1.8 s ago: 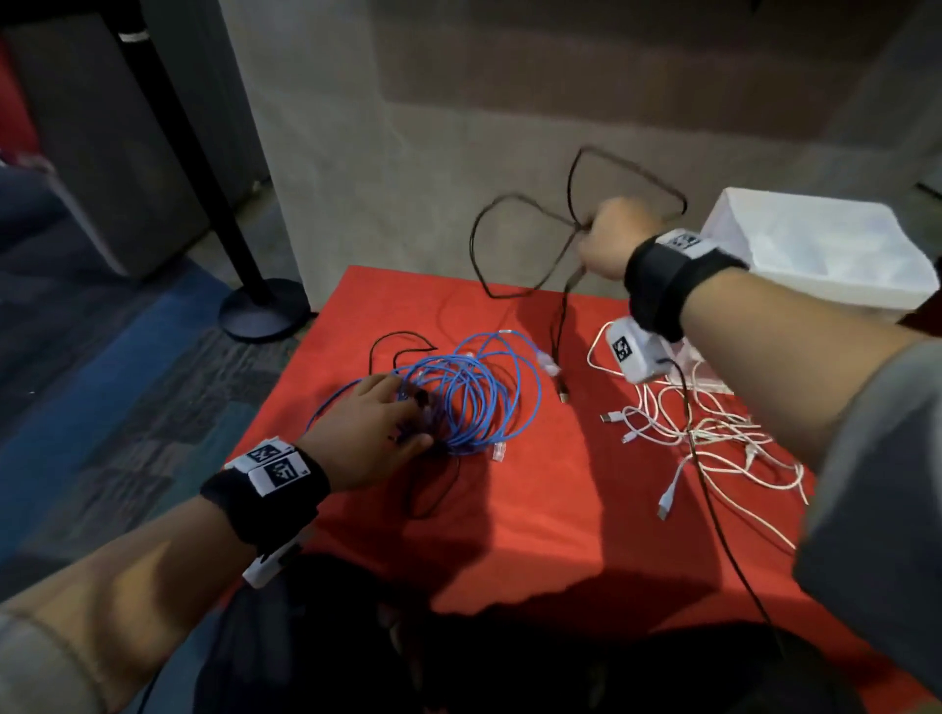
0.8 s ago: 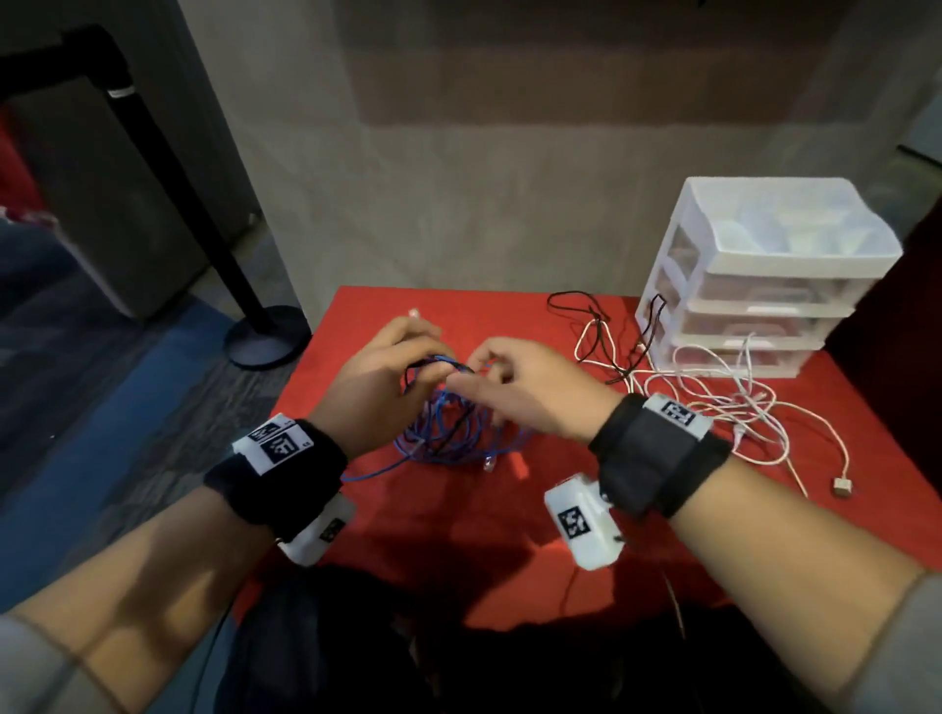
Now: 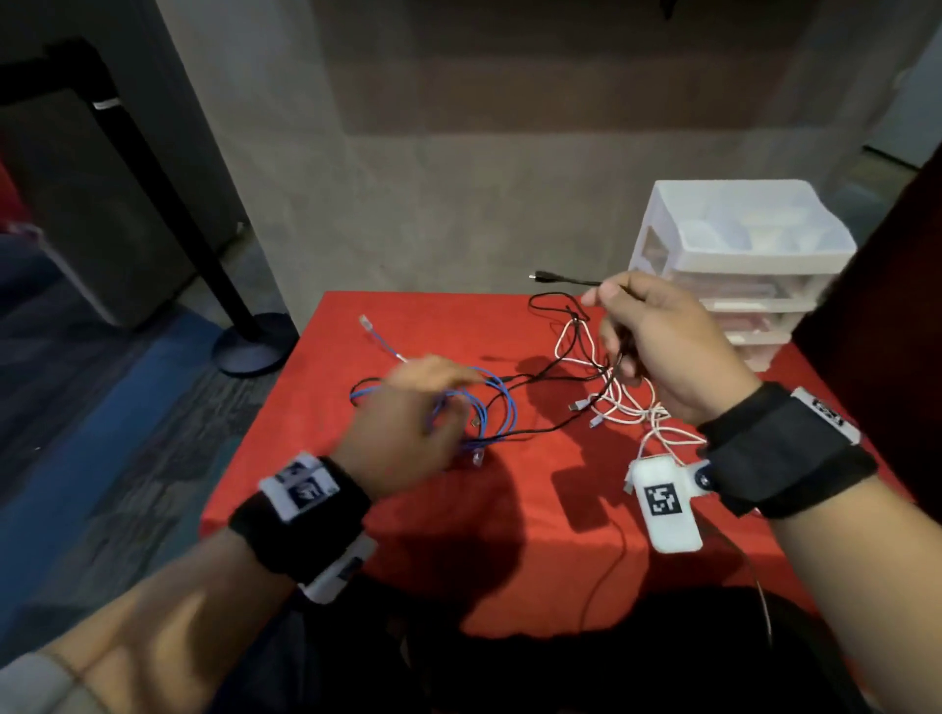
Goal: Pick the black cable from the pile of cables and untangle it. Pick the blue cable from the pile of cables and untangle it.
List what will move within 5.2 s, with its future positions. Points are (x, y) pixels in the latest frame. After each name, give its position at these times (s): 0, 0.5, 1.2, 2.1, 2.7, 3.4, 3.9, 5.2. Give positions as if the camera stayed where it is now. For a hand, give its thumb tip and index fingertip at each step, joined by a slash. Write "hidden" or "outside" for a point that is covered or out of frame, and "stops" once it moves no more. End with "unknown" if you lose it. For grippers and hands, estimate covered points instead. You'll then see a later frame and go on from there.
black cable: (589, 400) (539, 329) (582, 240) (563, 333) stops
blue network cable: hidden hidden hidden hidden hidden (510, 428) (576, 395) (706, 278)
blue network cable: (464, 408) (447, 414) (460, 407) (444, 405) (445, 394) (404, 390) (330, 363) (367, 373)
left hand: (457, 401)/(477, 378) (397, 305)/(424, 311) (447, 404)/(434, 380) (437, 443)/(423, 426) (464, 438)/(429, 448) (404, 368)/(421, 388) (298, 356)/(311, 377) (363, 370)/(346, 386)
right hand: (606, 284)/(588, 303) (725, 272)/(713, 277) (635, 229)/(609, 252) (540, 417)/(545, 417) (530, 465)/(530, 476) (539, 409)/(523, 392) (699, 355)/(679, 345) (827, 199)/(821, 245)

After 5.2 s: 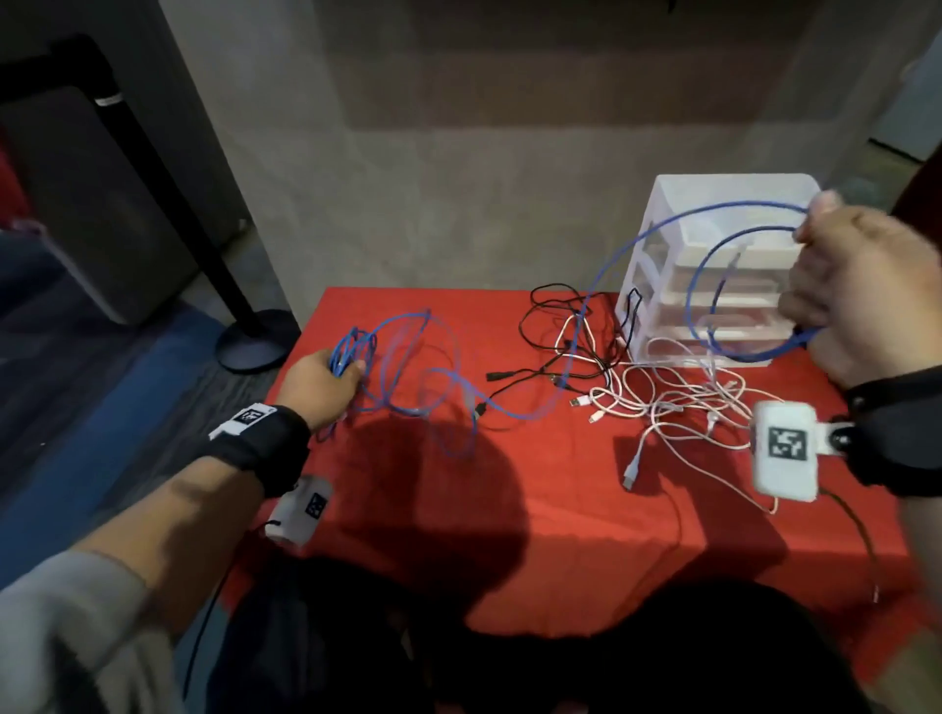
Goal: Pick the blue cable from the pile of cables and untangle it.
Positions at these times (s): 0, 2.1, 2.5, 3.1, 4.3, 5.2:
blue network cable: (706, 272) (598, 93) (698, 102) outside (441, 299) (412, 252)
blue network cable: (368, 368) (373, 393) (352, 394) (440, 393) (412, 478) (412, 478)
blue network cable: hidden hidden hidden (384, 390) (375, 357) (395, 414)
left hand: (364, 365)/(347, 381) (440, 435)/(441, 420) (432, 393)/(438, 386) (501, 451)/(506, 452) (424, 390)/(407, 340) (415, 454)/(399, 429)
right hand: (828, 192)/(822, 238) outside outside/(775, 3) outside (452, 266)/(435, 284) (452, 221)/(435, 228)

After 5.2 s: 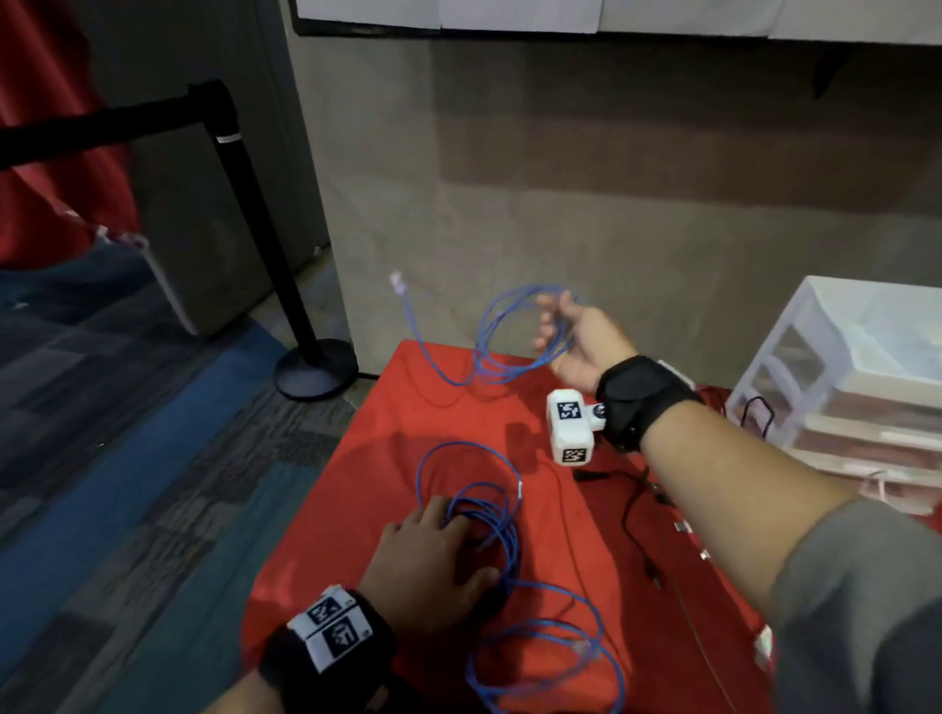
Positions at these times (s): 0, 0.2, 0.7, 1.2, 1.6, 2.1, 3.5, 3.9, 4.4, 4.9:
blue network cable: (515, 333) (489, 407) (520, 430) stops
blue network cable: (545, 648) (545, 648) (545, 648) outside outside (870, 601) (803, 646) (730, 566) (789, 588) (869, 610)
blue network cable: (478, 523) (475, 518) (479, 518) (488, 538) (494, 547) (509, 549) (615, 625) (615, 625) (497, 521) (477, 535)
left hand: (494, 573)/(472, 529) (494, 572)/(471, 527) (500, 565)/(470, 533) (509, 558)/(472, 536) (491, 532)/(488, 516) (513, 557)/(486, 475) (595, 460)/(576, 479) (744, 430)/(733, 443) (520, 572)/(511, 548) (502, 593)/(483, 569)
right hand: (560, 300)/(542, 308) (516, 399)/(511, 400) (567, 500)/(576, 519) (558, 681)/(556, 628) (668, 634)/(682, 657) (890, 552)/(882, 573) (807, 575)/(818, 603) (666, 512)/(663, 513) (796, 515)/(784, 537) (881, 530)/(857, 547)

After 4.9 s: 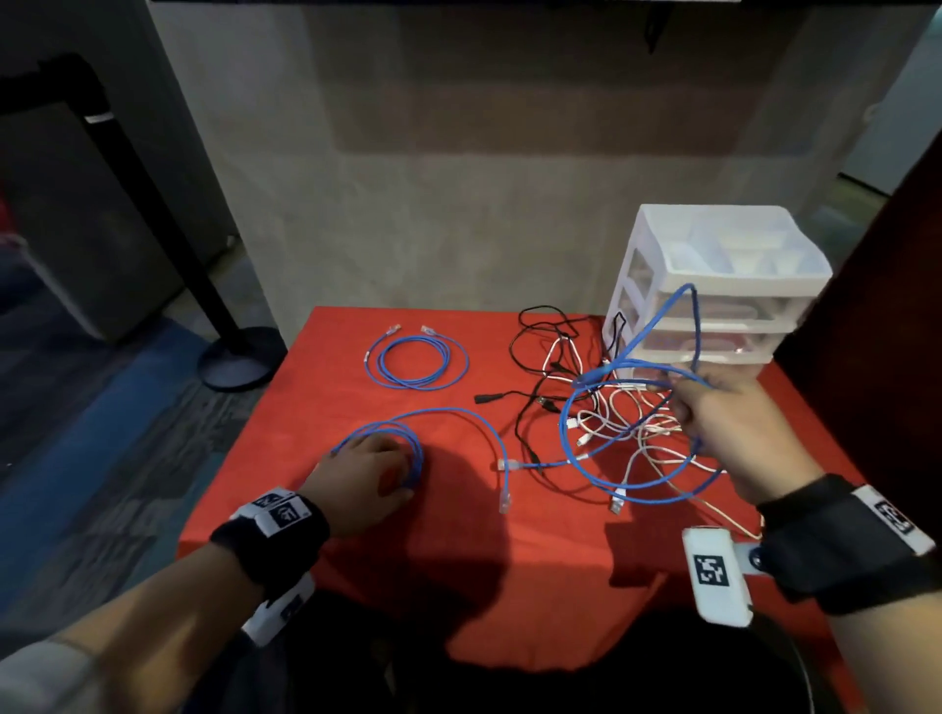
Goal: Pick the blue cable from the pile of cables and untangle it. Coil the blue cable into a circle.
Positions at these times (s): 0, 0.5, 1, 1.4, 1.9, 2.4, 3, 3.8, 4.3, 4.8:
blue network cable: (633, 420) (635, 451) (591, 472) (558, 507) (564, 515) (635, 520) (528, 432) (480, 457) (458, 459) (474, 474)
blue network cable: (386, 453) (348, 416) (449, 420) (452, 418) (452, 420) (460, 426) (360, 428) (347, 434) stops
left hand: (410, 494)/(397, 482) (372, 458)/(363, 414) (482, 468)/(475, 446) (485, 446)/(475, 452) (485, 459)/(475, 465) (465, 476)/(454, 465) (371, 428)/(361, 441) (464, 519)/(468, 502) (346, 427)/(351, 434) (420, 456)/(424, 463)
right hand: (671, 381)/(657, 397) (659, 404)/(656, 426) (616, 413)/(616, 448) (574, 452)/(575, 482) (577, 465)/(575, 493) (653, 472)/(640, 499) (546, 403)/(531, 422) (517, 503)/(514, 486) (522, 528)/(526, 520) (526, 530)/(520, 513)

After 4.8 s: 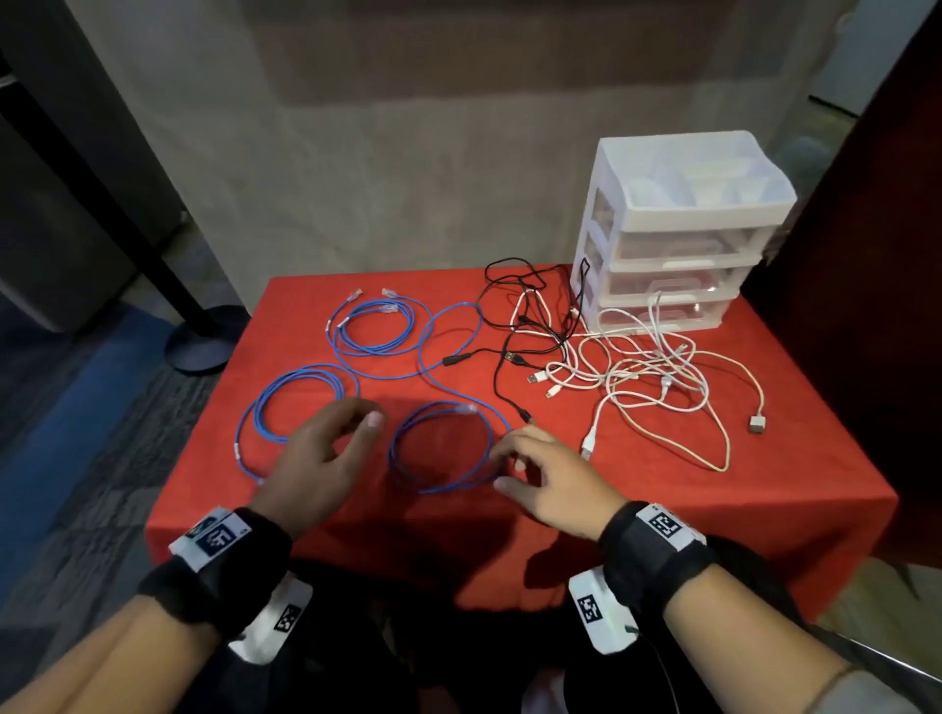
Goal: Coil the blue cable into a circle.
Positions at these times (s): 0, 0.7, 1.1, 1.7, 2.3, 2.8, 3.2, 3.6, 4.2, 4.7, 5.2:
blue network cable: (442, 434) (458, 410) (455, 430) (437, 430) (430, 431) (454, 427) (448, 431) (466, 442) (472, 456) (452, 469) (447, 453)
left hand: (380, 421)/(387, 428) (442, 459)/(441, 464) (424, 441)/(439, 450) (329, 392)/(349, 397) (291, 374)/(313, 379) (413, 408)/(428, 413) (380, 405)/(392, 407) (429, 409)/(441, 418) (430, 444)/(457, 446) (433, 424)/(454, 450) (377, 402)/(396, 427)
right hand: (498, 484)/(491, 468) (567, 435)/(561, 429) (509, 426)/(520, 432) (525, 423)/(527, 434) (526, 490)/(522, 471) (481, 437)/(483, 424) (505, 444)/(496, 435) (519, 435)/(490, 407) (504, 432)/(485, 414) (485, 461)/(490, 466) (511, 461)/(516, 475)

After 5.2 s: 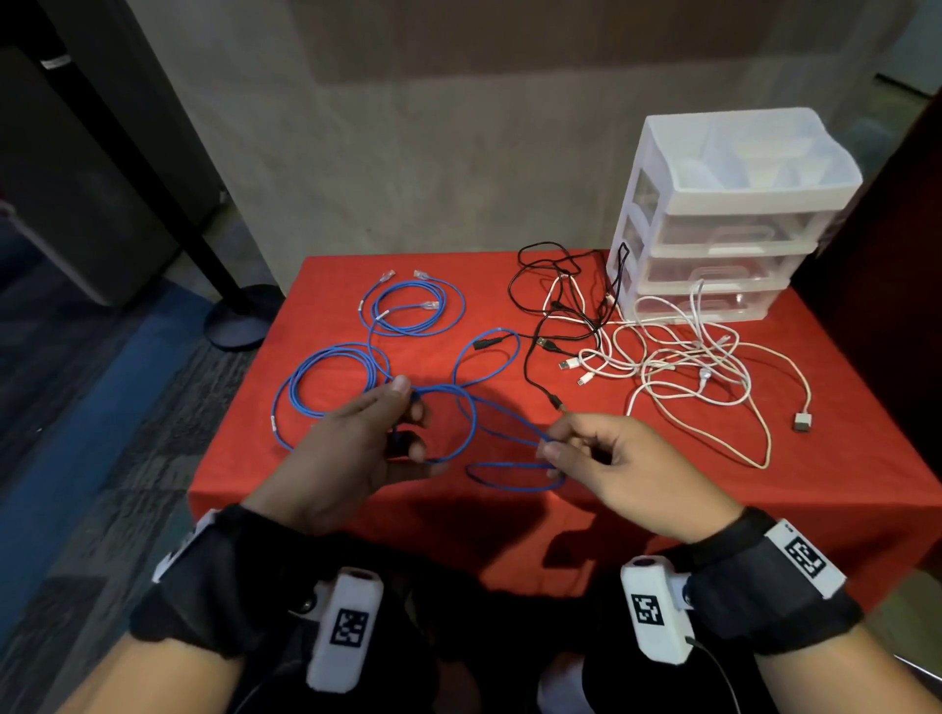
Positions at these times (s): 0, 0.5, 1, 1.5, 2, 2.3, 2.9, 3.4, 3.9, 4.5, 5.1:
blue network cable: (478, 434) (482, 423) (485, 440) (458, 425) (503, 461) (506, 462) (494, 471) (481, 471) (462, 430) (476, 434) (481, 464)
left hand: (411, 381)/(429, 406) (427, 377)/(448, 404) (437, 401)/(455, 441) (395, 377)/(420, 405) (459, 406)/(481, 443) (455, 412)/(477, 447) (460, 418)/(486, 455) (442, 414)/(457, 453) (407, 407)/(420, 429) (426, 390)/(445, 381) (461, 410)/(459, 450)
right hand: (542, 445)/(546, 460) (503, 489)/(519, 473) (522, 439)/(522, 434) (517, 454)/(519, 446) (531, 396)/(511, 406) (516, 424)/(504, 427) (507, 409)/(501, 439) (575, 360)/(560, 382) (539, 420)/(526, 433) (507, 438)/(491, 448) (516, 381)/(509, 330)

